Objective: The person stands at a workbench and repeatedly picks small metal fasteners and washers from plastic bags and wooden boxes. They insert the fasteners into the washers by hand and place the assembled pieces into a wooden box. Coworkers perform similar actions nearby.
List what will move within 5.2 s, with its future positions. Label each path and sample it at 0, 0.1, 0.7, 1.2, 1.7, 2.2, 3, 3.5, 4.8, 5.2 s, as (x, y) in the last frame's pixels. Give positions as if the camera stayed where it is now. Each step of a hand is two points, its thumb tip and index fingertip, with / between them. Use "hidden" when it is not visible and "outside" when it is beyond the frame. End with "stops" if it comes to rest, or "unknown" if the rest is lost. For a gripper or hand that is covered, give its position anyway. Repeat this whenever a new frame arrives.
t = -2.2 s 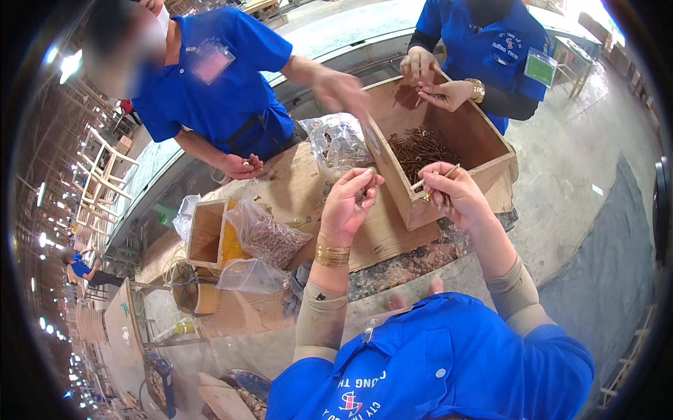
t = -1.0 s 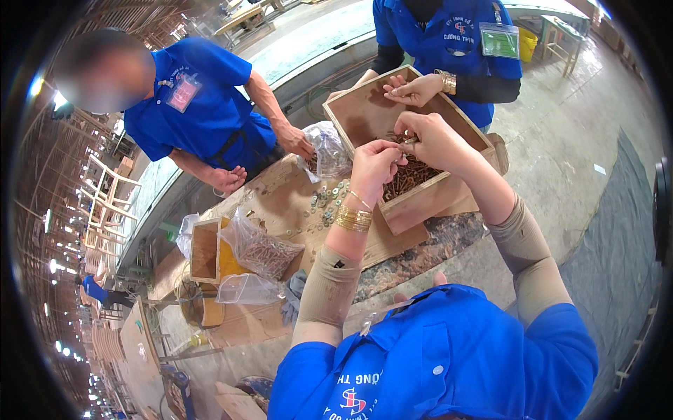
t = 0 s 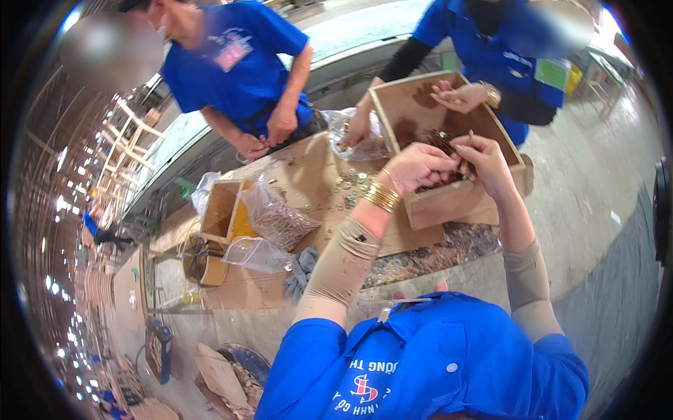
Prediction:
handful of brass-colored bolts: (466, 157) (464, 159) (453, 157) (460, 155) (468, 139) (450, 124) (463, 149) (458, 144) hidden (494, 147)
left hand: (454, 165)/(455, 167) (456, 168)/(455, 170) (446, 149)/(447, 152) (440, 141)/(438, 142) (441, 147)/(446, 143) (436, 145)/(442, 143) (432, 142)/(437, 142) (435, 143)/(441, 138) (445, 146)/(447, 145) (446, 147)/(449, 145)
right hand: (461, 147)/(456, 145) (459, 146)/(453, 143) (454, 144)/(444, 144) (460, 146)/(455, 145) (461, 140)/(465, 146) (444, 125)/(449, 137) (460, 140)/(457, 139) (455, 141)/(456, 144) (451, 140)/(450, 135) (485, 128)/(478, 122)

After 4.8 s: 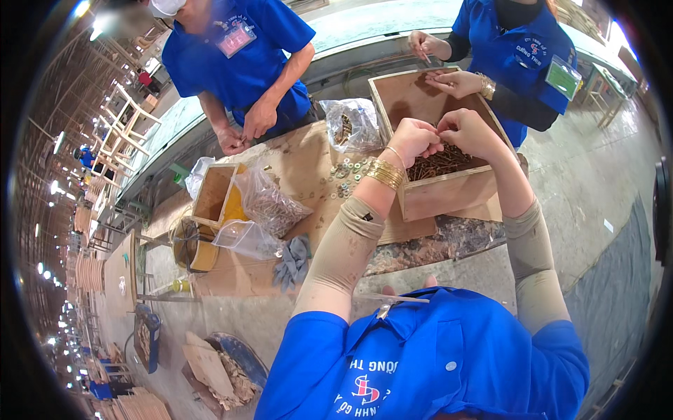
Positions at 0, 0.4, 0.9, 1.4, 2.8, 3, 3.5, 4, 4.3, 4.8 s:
handful of brass-colored bolts: hidden (486, 141) (493, 139) (501, 138) (451, 128) (460, 132) (481, 140) (471, 134) hidden hidden
handful of metal washers: hidden (438, 139) (435, 142) (432, 144) (435, 140) (434, 141) (446, 143) (457, 146) (455, 142) (395, 207)
left hand: (437, 137)/(438, 137) (438, 139)/(441, 138) (447, 144)/(450, 146) (442, 137)/(446, 141) (439, 132)/(442, 133) (440, 133)/(444, 132) (444, 134)/(447, 135) (456, 143)/(464, 143) (454, 139)/(461, 139) (433, 129)/(437, 118)
right hand: (442, 131)/(441, 127) (477, 122)/(471, 116) (451, 143)/(449, 144) (501, 128)/(493, 118) (451, 115)/(456, 117) (444, 123)/(446, 121) (494, 103)/(485, 102) (482, 99)/(471, 103) (475, 105)/(462, 104) (483, 109)/(474, 105)

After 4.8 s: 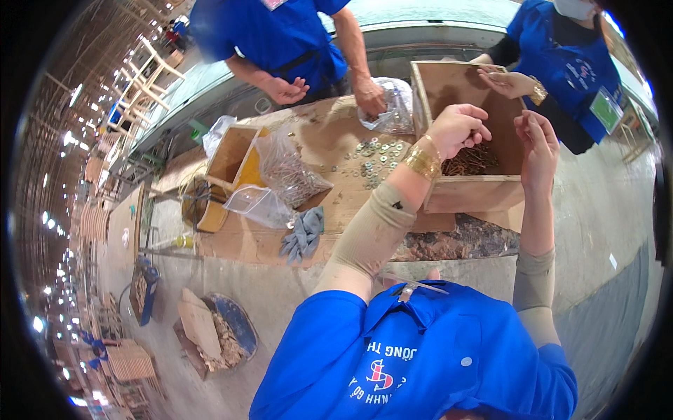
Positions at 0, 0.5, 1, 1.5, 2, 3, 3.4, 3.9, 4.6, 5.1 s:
handful of metal washers: (421, 197) (367, 232) (359, 259) (359, 251) (349, 259) (353, 195) hidden hidden (471, 151) hidden
handful of brass-colored bolts: hidden hidden hidden hidden hidden (375, 169) (431, 172) (472, 177) (514, 170) (496, 146)
left hand: (477, 126)/(482, 116) (362, 217)/(364, 214) (358, 245)/(363, 241) (358, 235)/(363, 231) (347, 245)/(352, 238) (353, 188)/(357, 181) (411, 166)/(416, 166) (445, 147)/(447, 148) (472, 148)/(480, 145) (481, 145)/(488, 146)
right hand: (531, 119)/(522, 113) (361, 162)/(357, 161) (385, 117)/(391, 110) (379, 119)/(382, 115) (380, 119)/(385, 113) (374, 159)/(371, 158) (425, 158)/(424, 158) (469, 152)/(461, 150) (503, 162)/(501, 168) (490, 151)/(494, 156)

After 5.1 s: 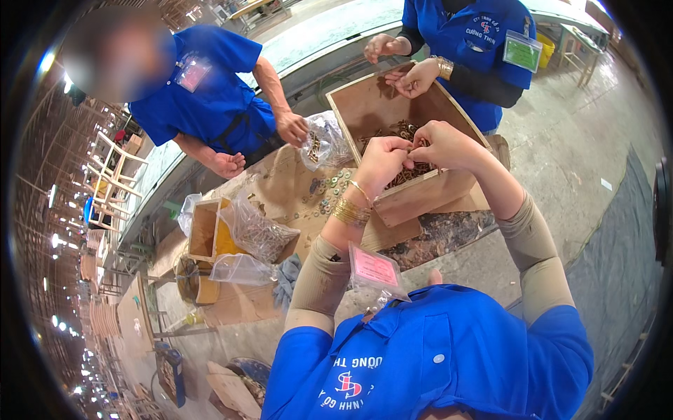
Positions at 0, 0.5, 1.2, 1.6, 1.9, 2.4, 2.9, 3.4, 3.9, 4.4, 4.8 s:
handful of metal washers: hidden hidden (325, 213) (343, 178) (372, 160) (355, 170) (340, 178) (328, 186) (330, 203) (352, 178) (370, 148)
handful of brass-colored bolts: (420, 145) (443, 142) (384, 182) (384, 162) (396, 145) (407, 137) (408, 144) (419, 138) (372, 177) (381, 157) (401, 151)
left hand: (406, 149)/(415, 146) (335, 145)/(337, 137) (324, 198)/(331, 192) (345, 162)/(355, 158) (374, 146)/(381, 146) (395, 146)/(404, 143) (397, 144)/(403, 138) (330, 171)/(338, 163) (333, 192)/(339, 185) (354, 165)/(360, 160) (371, 148)/(372, 142)
right hand: (414, 153)/(422, 154) (447, 127)/(437, 128) (371, 167)/(368, 175) (374, 143)/(374, 148) (386, 129)/(387, 136) (400, 139)/(403, 137) (403, 129)/(403, 131) (416, 119)/(413, 127) (365, 156)/(364, 161) (382, 142)/(373, 145) (386, 143)/(382, 141)

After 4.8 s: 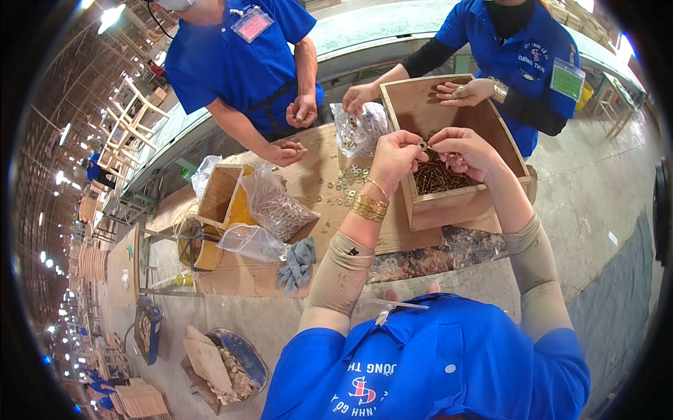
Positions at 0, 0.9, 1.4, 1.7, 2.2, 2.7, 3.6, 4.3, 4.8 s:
handful of metal washers: (421, 148) hidden hidden (359, 194) (384, 174) (415, 151) hidden (361, 178) (342, 204)
handful of brass-colored bolts: (451, 159) hidden hidden (423, 146) (424, 142) (425, 137) (444, 151) hidden hidden
left hand: (422, 149)/(424, 143) (429, 154)/(430, 149) (349, 193)/(349, 185) (354, 188)/(359, 181) (410, 154)/(419, 153) (412, 143)/(415, 139) (440, 158)/(444, 168) (359, 158)/(374, 164) (345, 194)/(351, 182)
right hand: (439, 147)/(435, 145) (454, 129)/(444, 122) (459, 119)/(447, 111) (425, 131)/(413, 130) (424, 129)/(421, 130) (428, 131)/(431, 127) (455, 98)/(439, 105) (370, 154)/(360, 151) (365, 171)/(363, 175)

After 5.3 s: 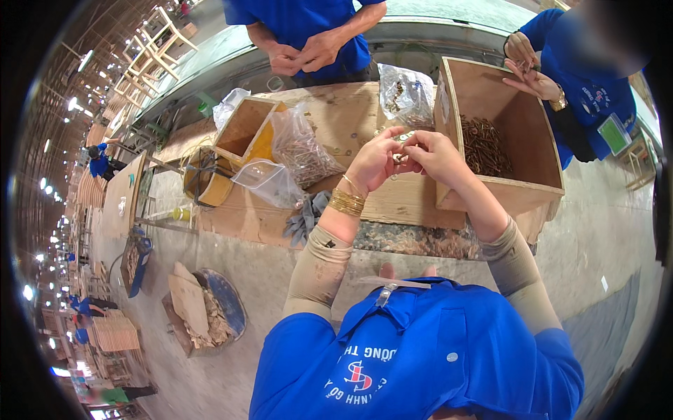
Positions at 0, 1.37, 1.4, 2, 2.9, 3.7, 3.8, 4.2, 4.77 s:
brass-colored bolt: (401, 156) (415, 136) (414, 135) (449, 123) hidden hidden hidden hidden hidden
flat metal washer: (397, 157) (409, 137) (409, 136) hidden hidden hidden hidden hidden hidden
left hand: (398, 141)/(407, 131) (404, 143)/(410, 135) (405, 142)/(410, 135) (449, 129)/(446, 123) (361, 145)/(361, 143) (375, 201)/(377, 201) (377, 208)/(380, 207) (361, 205)/(363, 204) (393, 142)/(382, 131)
right hand: (408, 148)/(408, 152) (422, 135)/(419, 138) (423, 134)/(420, 137) (457, 122)/(448, 115) (446, 162)/(446, 155) (392, 104)/(391, 102) (400, 100)/(399, 98) (402, 92)/(404, 90) (397, 98)/(404, 88)

